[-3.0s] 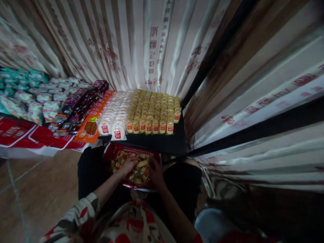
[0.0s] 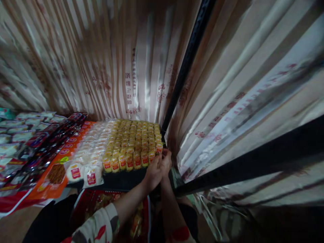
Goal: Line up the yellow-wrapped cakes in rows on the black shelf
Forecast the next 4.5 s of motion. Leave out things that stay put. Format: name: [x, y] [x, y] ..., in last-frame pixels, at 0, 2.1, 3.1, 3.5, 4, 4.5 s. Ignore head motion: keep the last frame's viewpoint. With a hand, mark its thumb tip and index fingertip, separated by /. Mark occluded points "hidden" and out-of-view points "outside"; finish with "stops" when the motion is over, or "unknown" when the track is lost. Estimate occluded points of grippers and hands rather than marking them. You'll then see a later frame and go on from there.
yellow-wrapped cake: hidden hidden [122, 205] [142, 186] [164, 159] [162, 154]
left hand: [162, 165]/[162, 155] [103, 225]/[104, 219] [118, 214]/[118, 204] [138, 191]/[138, 186] [160, 164]/[161, 157] [163, 169]/[165, 164]

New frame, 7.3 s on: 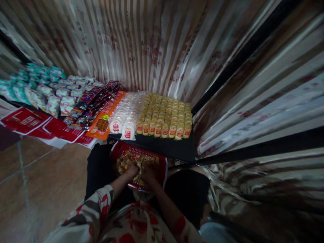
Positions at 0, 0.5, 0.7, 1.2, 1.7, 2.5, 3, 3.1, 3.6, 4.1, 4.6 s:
yellow-wrapped cake: hidden hidden hidden [151, 165] [161, 158] [189, 146] [192, 135] [192, 135] [188, 132] [189, 131] [189, 135]

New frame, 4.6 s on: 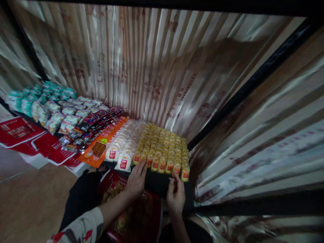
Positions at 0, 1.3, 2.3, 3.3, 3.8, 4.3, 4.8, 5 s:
left hand: [141, 177]/[148, 165] [142, 172]/[140, 157] [140, 170]/[141, 158] [144, 173]/[145, 159] [144, 174]/[145, 158] [144, 173]/[145, 158] [144, 172]/[145, 158] [143, 173]/[147, 161]
right hand: [173, 182]/[173, 173] [143, 143]/[141, 141] [150, 158]/[148, 154] [149, 150]/[147, 144] [151, 141]/[149, 138] [153, 138]/[150, 135] [157, 149]/[156, 148] [155, 165]/[153, 163]

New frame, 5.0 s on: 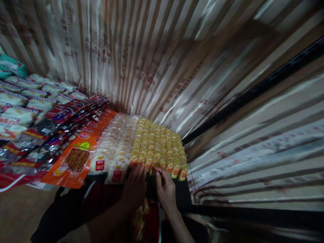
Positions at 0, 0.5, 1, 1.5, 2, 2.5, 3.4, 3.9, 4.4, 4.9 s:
left hand: [143, 182]/[148, 168] [153, 184]/[154, 170] [148, 181]/[153, 167] [149, 183]/[153, 168] [149, 184]/[154, 167] [156, 189]/[162, 176] [155, 186]/[160, 174] [155, 186]/[160, 173] stops
right hand: [159, 174]/[154, 170] [162, 170]/[157, 165] [154, 148]/[149, 143] [154, 139]/[150, 138] [153, 130]/[151, 128] [176, 178]/[171, 172] [166, 157]/[161, 153] [165, 151]/[160, 147] [163, 144]/[159, 143] [162, 137]/[157, 139]

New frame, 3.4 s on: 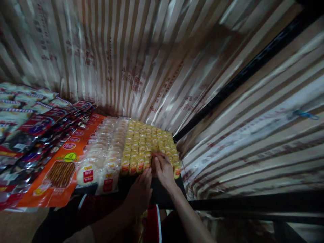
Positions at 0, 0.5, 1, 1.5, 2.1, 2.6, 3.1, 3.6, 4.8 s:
left hand: [149, 188]/[153, 175] [150, 188]/[153, 174] [151, 188]/[154, 173] [152, 188]/[153, 173] [152, 188]/[153, 173] [151, 188]/[153, 172] [154, 188]/[153, 172] [152, 188]/[154, 172] [156, 189]/[158, 175]
right hand: [157, 157]/[153, 153] [155, 151]/[152, 147] [153, 144]/[150, 143] [152, 137]/[148, 139] [154, 132]/[152, 133] [148, 134]/[146, 134] [151, 127]/[148, 131] [152, 122]/[148, 128] [170, 188]/[165, 182]

